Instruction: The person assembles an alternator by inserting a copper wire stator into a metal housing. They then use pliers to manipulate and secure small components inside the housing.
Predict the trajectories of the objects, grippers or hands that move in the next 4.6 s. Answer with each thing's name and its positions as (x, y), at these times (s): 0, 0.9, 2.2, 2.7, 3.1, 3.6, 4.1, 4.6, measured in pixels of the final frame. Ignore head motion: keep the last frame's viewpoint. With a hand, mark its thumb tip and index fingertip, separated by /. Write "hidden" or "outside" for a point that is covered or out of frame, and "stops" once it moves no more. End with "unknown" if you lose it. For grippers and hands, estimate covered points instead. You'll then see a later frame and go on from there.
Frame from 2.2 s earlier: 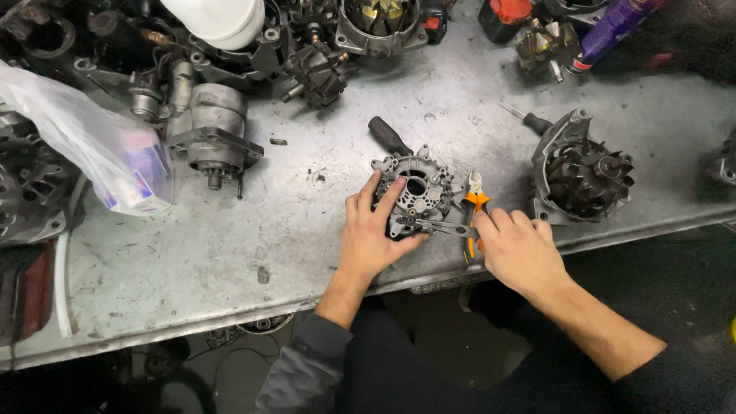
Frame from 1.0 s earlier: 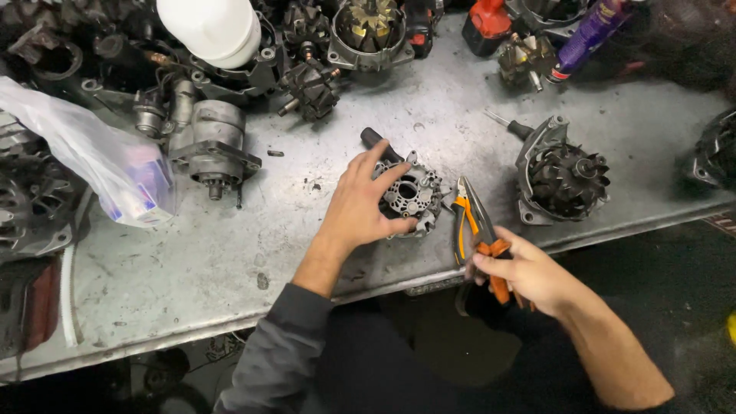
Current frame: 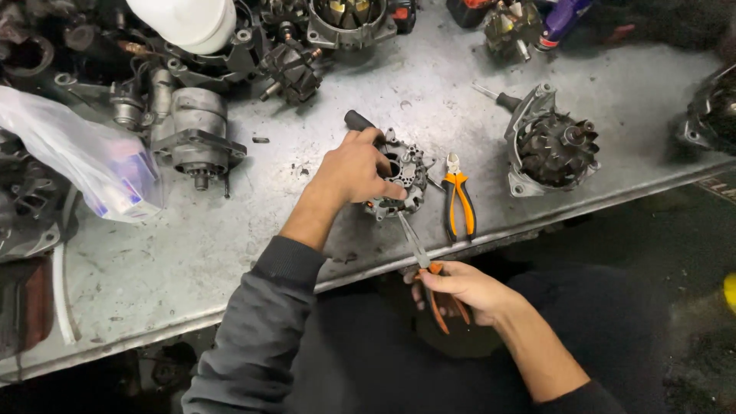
orange-handled needle-nose pliers: (425, 263) (408, 256) (406, 256) (408, 257) (407, 258) (406, 259) (408, 258) (412, 258)
right hand: (421, 275)/(414, 279) (403, 263)/(392, 270) (402, 269)/(385, 269) (404, 271)/(385, 270) (406, 270)/(386, 271) (405, 271)/(384, 272) (407, 270)/(386, 270) (407, 266)/(394, 275)

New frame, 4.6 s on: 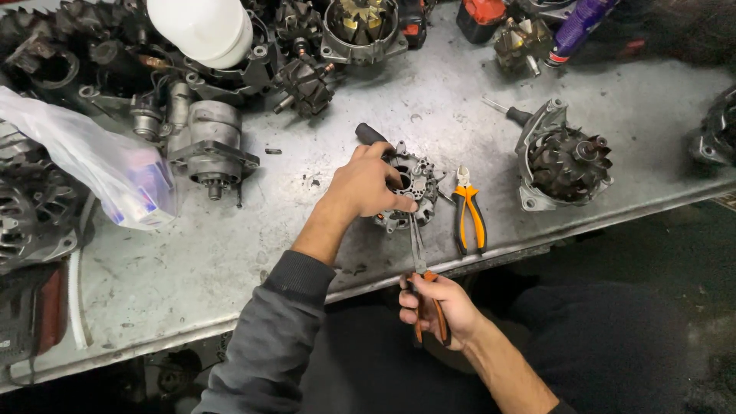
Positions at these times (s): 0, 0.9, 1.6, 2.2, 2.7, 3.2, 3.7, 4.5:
round perforated metal alternator housing: (405, 189) (395, 190) (380, 204) (381, 203) (380, 202) (395, 209) (392, 206) (394, 197)
orange-handled needle-nose pliers: (421, 269) (421, 278) (416, 273) (409, 269) (387, 257) (410, 276) (459, 269) (441, 268)
left hand: (412, 210)/(397, 190) (384, 242)/(393, 188) (384, 257)/(369, 163) (385, 252)/(374, 163) (379, 247)/(373, 164) (387, 260)/(390, 170) (418, 226)/(392, 163) (413, 216)/(407, 161)
right hand: (415, 277)/(403, 285) (419, 290)/(409, 298) (416, 286)/(397, 286) (402, 277)/(390, 280) (378, 253)/(365, 267) (406, 289)/(398, 286) (461, 285)/(453, 287) (446, 285)/(431, 276)

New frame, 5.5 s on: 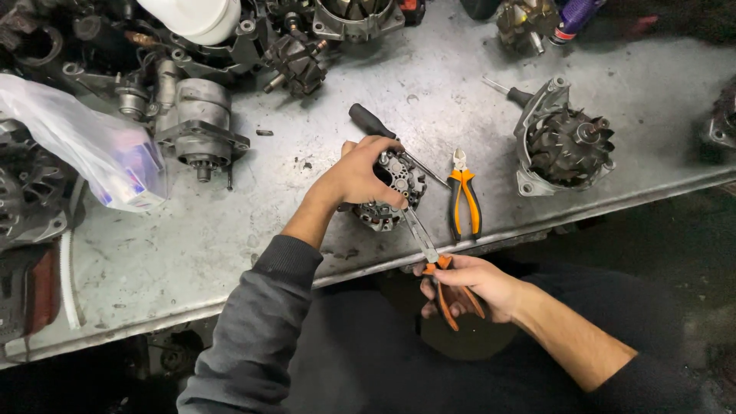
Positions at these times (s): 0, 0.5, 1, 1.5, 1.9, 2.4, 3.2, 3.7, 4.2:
orange-handled needle-nose pliers: (432, 258) (431, 259) (438, 255) (452, 259) (448, 253) (428, 257) stops
left hand: (404, 208)/(401, 150) (405, 211)/(402, 151) (405, 210)/(403, 151) (406, 196)/(399, 150) (386, 240)/(382, 156) (420, 236)/(368, 167) stops
right hand: (435, 269)/(422, 265) (435, 269)/(424, 266) (441, 264)/(440, 267) (460, 274)/(444, 269) (451, 271)/(435, 261) (427, 272)/(405, 267) stops

